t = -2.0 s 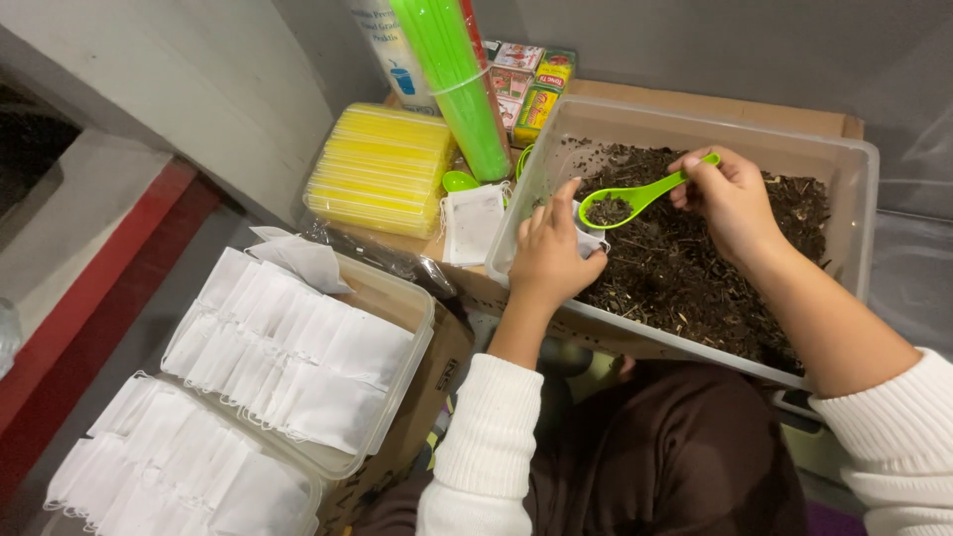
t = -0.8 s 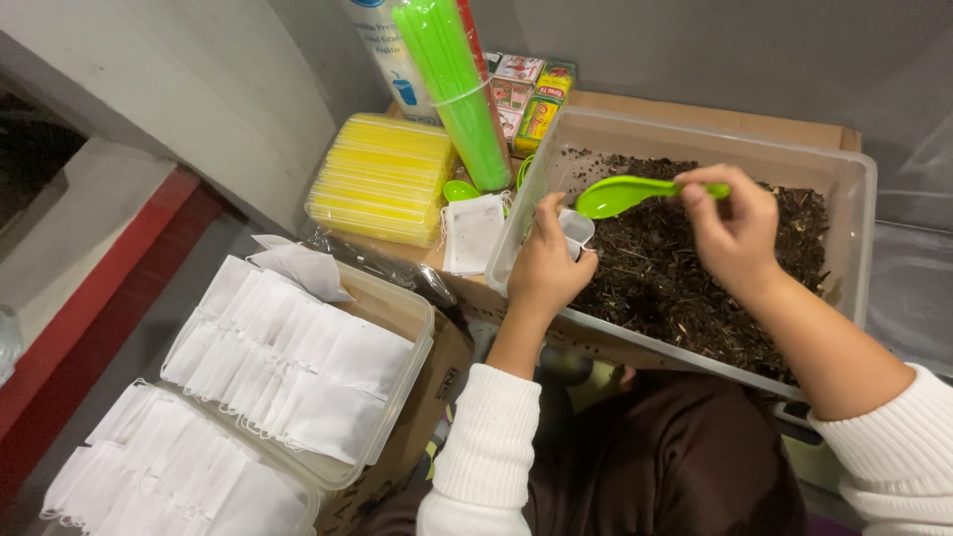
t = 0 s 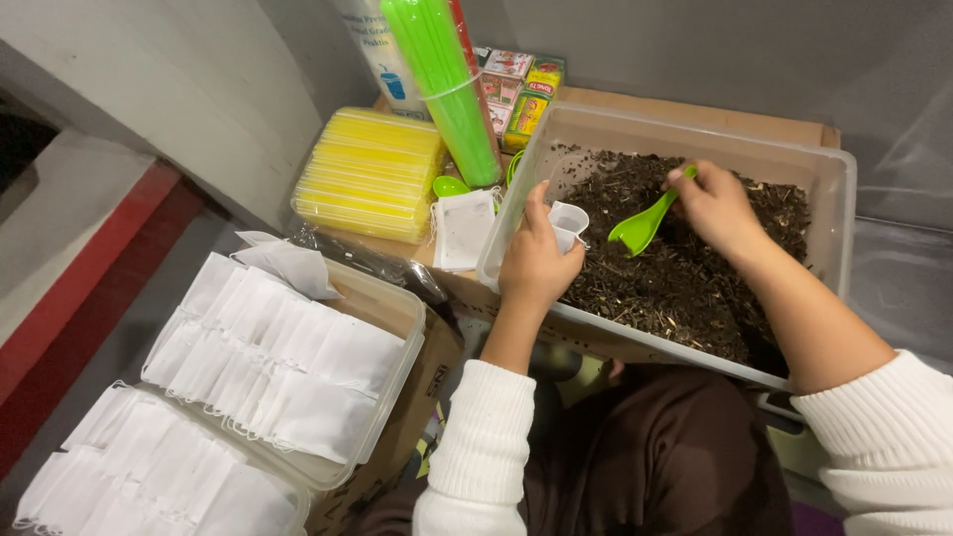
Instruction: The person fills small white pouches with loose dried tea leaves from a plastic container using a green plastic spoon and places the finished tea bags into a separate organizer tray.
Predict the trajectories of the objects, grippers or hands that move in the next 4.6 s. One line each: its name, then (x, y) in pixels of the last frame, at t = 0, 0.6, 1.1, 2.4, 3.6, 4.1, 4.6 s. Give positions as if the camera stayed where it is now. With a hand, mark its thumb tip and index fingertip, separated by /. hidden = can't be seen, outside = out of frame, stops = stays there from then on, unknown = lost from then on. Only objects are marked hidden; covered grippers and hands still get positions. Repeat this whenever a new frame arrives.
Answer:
green plastic spoon: (651, 219) (645, 193) (615, 196) (634, 205) (629, 171) (610, 181) (665, 184)
left hand: (572, 246)/(541, 185) (578, 247)/(553, 185) (586, 245)/(556, 212) (549, 213)/(560, 213) (561, 224)/(571, 225) (554, 218)/(565, 220) (538, 208)/(547, 213)
right hand: (670, 176)/(666, 187) (693, 152)/(677, 162) (645, 185)/(642, 172) (649, 190)/(649, 187) (669, 160)/(670, 154) (640, 200)/(641, 196) (684, 164)/(682, 162)

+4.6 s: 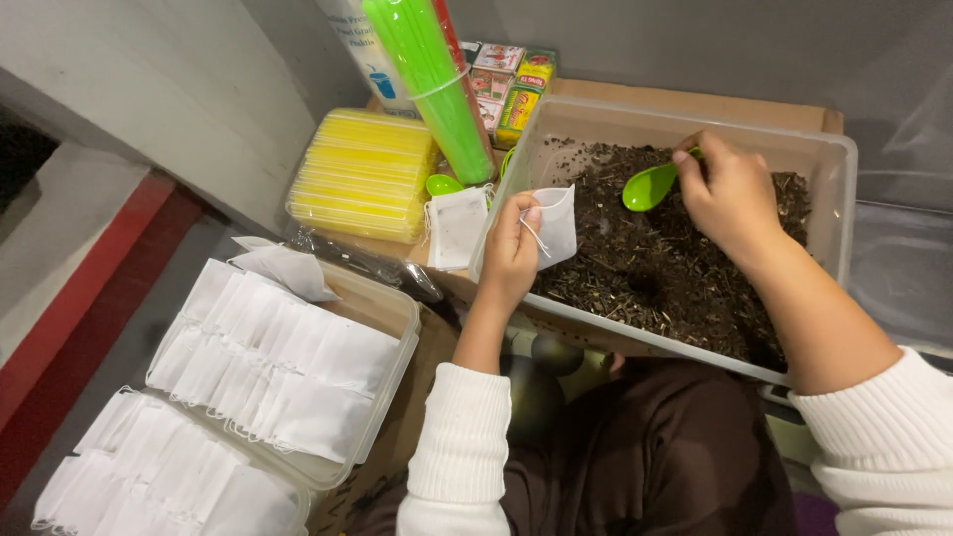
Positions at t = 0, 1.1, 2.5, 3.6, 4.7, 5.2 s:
green plastic spoon: (660, 179) (610, 168) (731, 247) stops
small white drawstring pouch: (554, 225) (563, 230) (567, 228) (570, 231) (429, 248) (311, 274)
left hand: (530, 208)/(540, 212) (549, 218)/(560, 219) (566, 228)/(528, 183) (575, 242)/(547, 184) (421, 377)/(360, 355) (413, 389)/(364, 361)
right hand: (679, 158)/(677, 155) (653, 161)/(650, 151) (576, 248)/(573, 225) (596, 234)/(587, 221) (452, 239)/(453, 210) (339, 281)/(317, 250)

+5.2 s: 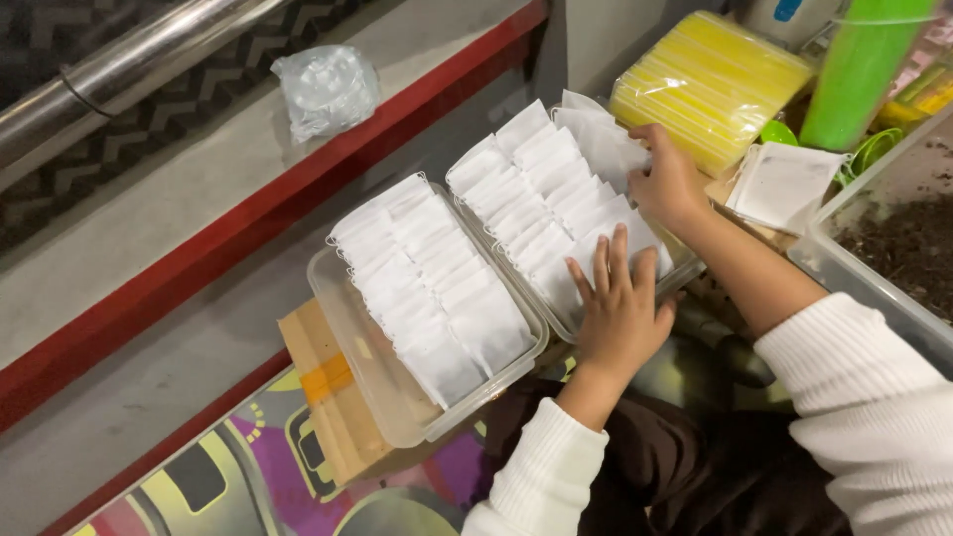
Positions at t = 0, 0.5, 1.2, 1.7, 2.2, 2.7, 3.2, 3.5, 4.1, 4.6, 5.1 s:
small white drawstring pouch: (783, 185) (783, 185) (783, 185) (785, 175) (885, 155) outside outside outside outside outside outside
left hand: (671, 304)/(651, 254) (676, 303)/(649, 255) (672, 304)/(648, 260) (674, 302)/(649, 259) (799, 299)/(782, 261) outside outside outside outside outside outside
right hand: (632, 174)/(631, 134) (625, 170)/(632, 129) (771, 231)/(773, 233) (772, 222)/(767, 227) (881, 216)/(893, 234) outside outside outside outside outside outside

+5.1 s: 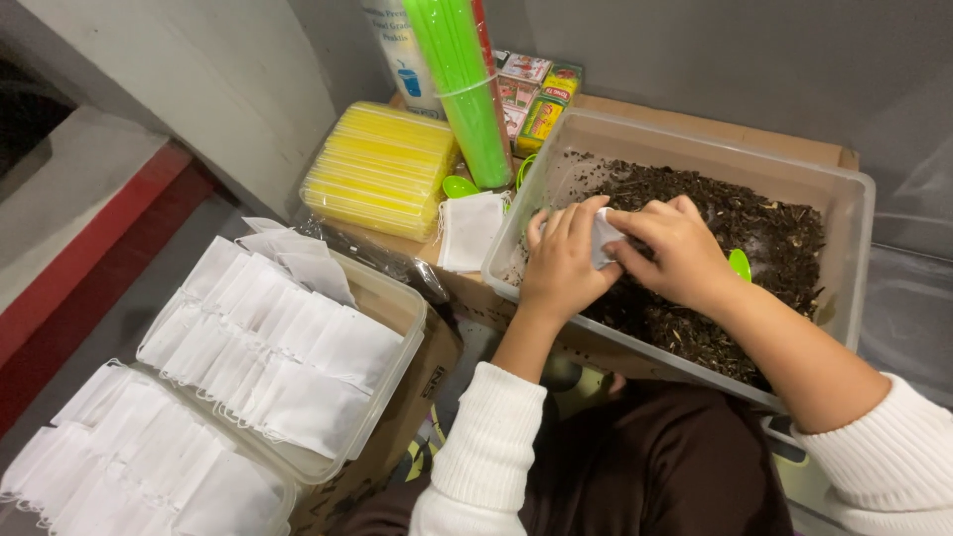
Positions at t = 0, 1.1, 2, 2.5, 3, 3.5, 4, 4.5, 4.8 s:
green plastic spoon: (740, 266) (740, 266) (756, 217) (661, 182) (670, 218) (672, 211) (679, 208) (651, 201) (633, 207)
small white drawstring pouch: (605, 237) (599, 240) (586, 234) (583, 236) (587, 236) (588, 233) (591, 236) stops
left hand: (613, 263)/(603, 201) (611, 251)/(583, 196) (600, 258)/(566, 193) (597, 259)/(566, 196) (601, 262)/(569, 196) (602, 259)/(568, 194) (604, 263)/(579, 204) stops
right hand: (618, 247)/(607, 219) (673, 204)/(666, 183) (798, 180)/(797, 188) (675, 177)/(686, 173) (708, 181)/(702, 189) (724, 175)/(712, 179) (724, 169)/(718, 178) (685, 173)/(684, 169) (665, 199)/(668, 190)

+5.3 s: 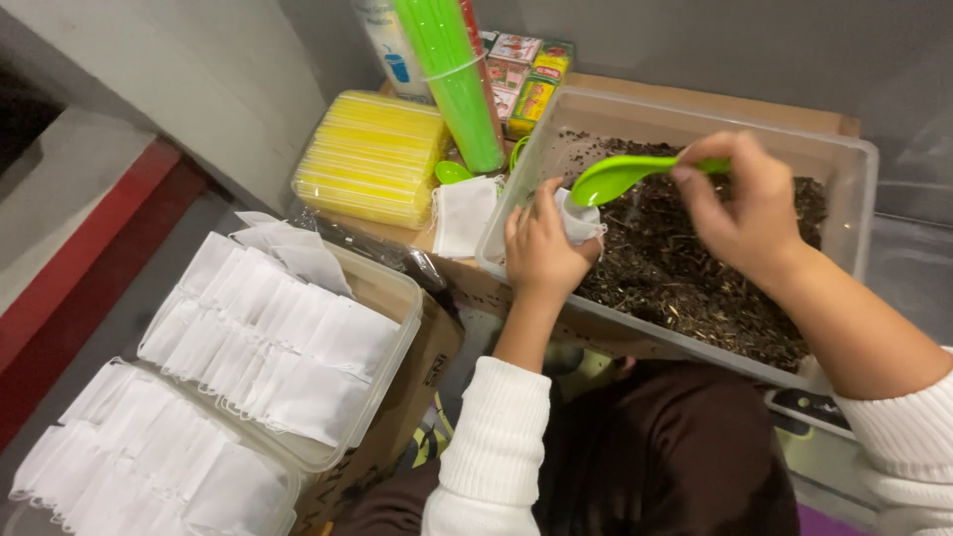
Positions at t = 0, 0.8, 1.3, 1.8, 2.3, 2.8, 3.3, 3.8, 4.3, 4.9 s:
green plastic spoon: (634, 168) (671, 201) (665, 206) (676, 194) (628, 188) (608, 216) (744, 162) (686, 201) (696, 194) (667, 170)
small white drawstring pouch: (579, 219) (605, 221) (594, 222) (594, 220) (592, 226) (591, 222) stops
left hand: (598, 242)/(561, 183) (615, 249)/(589, 183) (608, 248)/(576, 185) (605, 248)/(574, 185) (598, 247)/(573, 182) stops
right hand: (680, 168)/(685, 160) (699, 174)/(692, 178) (701, 178)/(691, 181) (718, 163)/(709, 165) (654, 175)/(649, 166) (636, 222)/(638, 220) (776, 154)/(771, 148) (723, 176)/(711, 178) (744, 164)/(734, 164) (719, 135)/(710, 136)

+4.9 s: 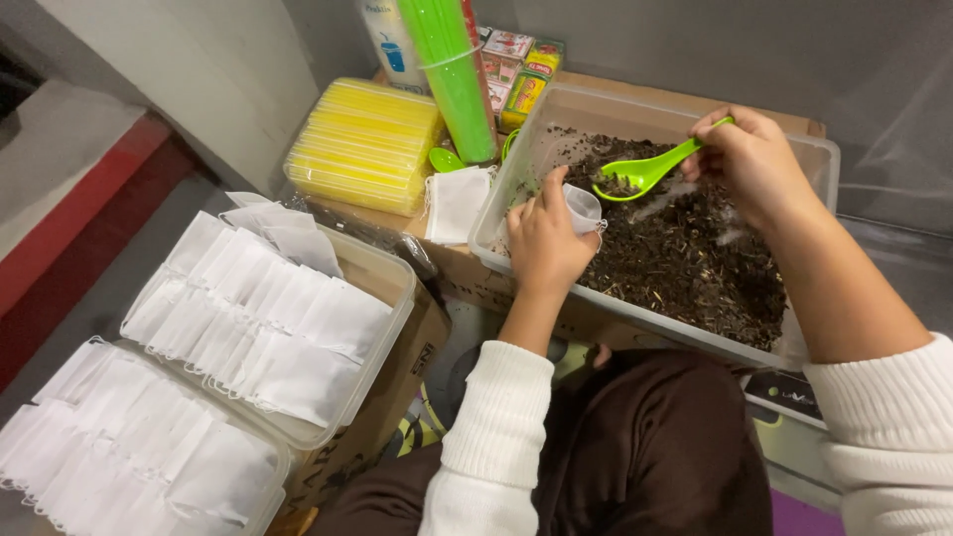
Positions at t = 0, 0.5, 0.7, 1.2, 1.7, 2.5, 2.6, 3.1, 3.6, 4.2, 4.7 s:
green plastic spoon: (655, 165) (619, 176) (600, 185) (603, 192) (708, 240) (693, 268) stops
small white drawstring pouch: (582, 210) (581, 217) (582, 223) (579, 222) (583, 220) (579, 192) (586, 193) (584, 206) (583, 202) (582, 208) (587, 188)
left hand: (592, 234)/(563, 171) (594, 232)/(556, 164) (586, 230)/(554, 167) (586, 226)/(551, 184) (603, 229)/(576, 194) (572, 214)/(517, 156) (589, 224)/(512, 148) (592, 226)/(536, 150) (560, 201)/(529, 154) (590, 216)/(525, 153) (586, 225)/(531, 149)
right hand: (704, 134)/(696, 135) (653, 158)/(645, 162) (632, 185)/(628, 184) (641, 191)/(630, 189) (753, 220)/(754, 217) (590, 189)/(586, 175) (598, 182)/(596, 171) (589, 205)/(592, 192) (602, 202)/(601, 198) (595, 199)/(597, 183) (590, 216)/(596, 185)

